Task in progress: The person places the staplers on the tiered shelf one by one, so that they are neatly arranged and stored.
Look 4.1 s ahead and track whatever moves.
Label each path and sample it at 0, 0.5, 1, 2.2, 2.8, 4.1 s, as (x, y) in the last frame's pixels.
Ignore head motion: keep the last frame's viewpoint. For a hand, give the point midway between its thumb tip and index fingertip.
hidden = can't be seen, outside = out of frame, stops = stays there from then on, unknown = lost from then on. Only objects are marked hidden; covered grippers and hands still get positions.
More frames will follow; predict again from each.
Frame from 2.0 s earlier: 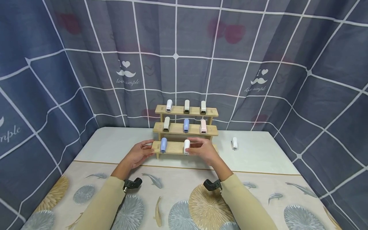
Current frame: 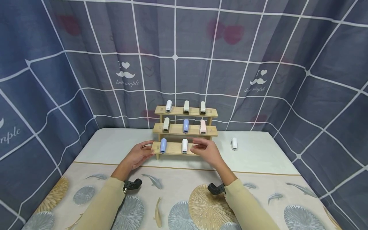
right hand: (191, 145) (213, 145) (230, 143) (234, 142) stops

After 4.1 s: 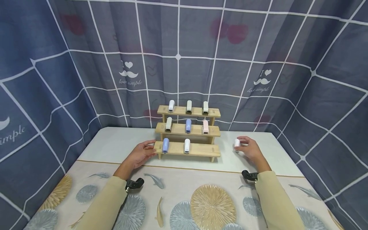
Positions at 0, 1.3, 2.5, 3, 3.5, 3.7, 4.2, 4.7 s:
white mini stapler: (237, 144) (233, 150) (213, 147) (206, 146) stops
right hand: (236, 144) (232, 150) (212, 148) (205, 146) stops

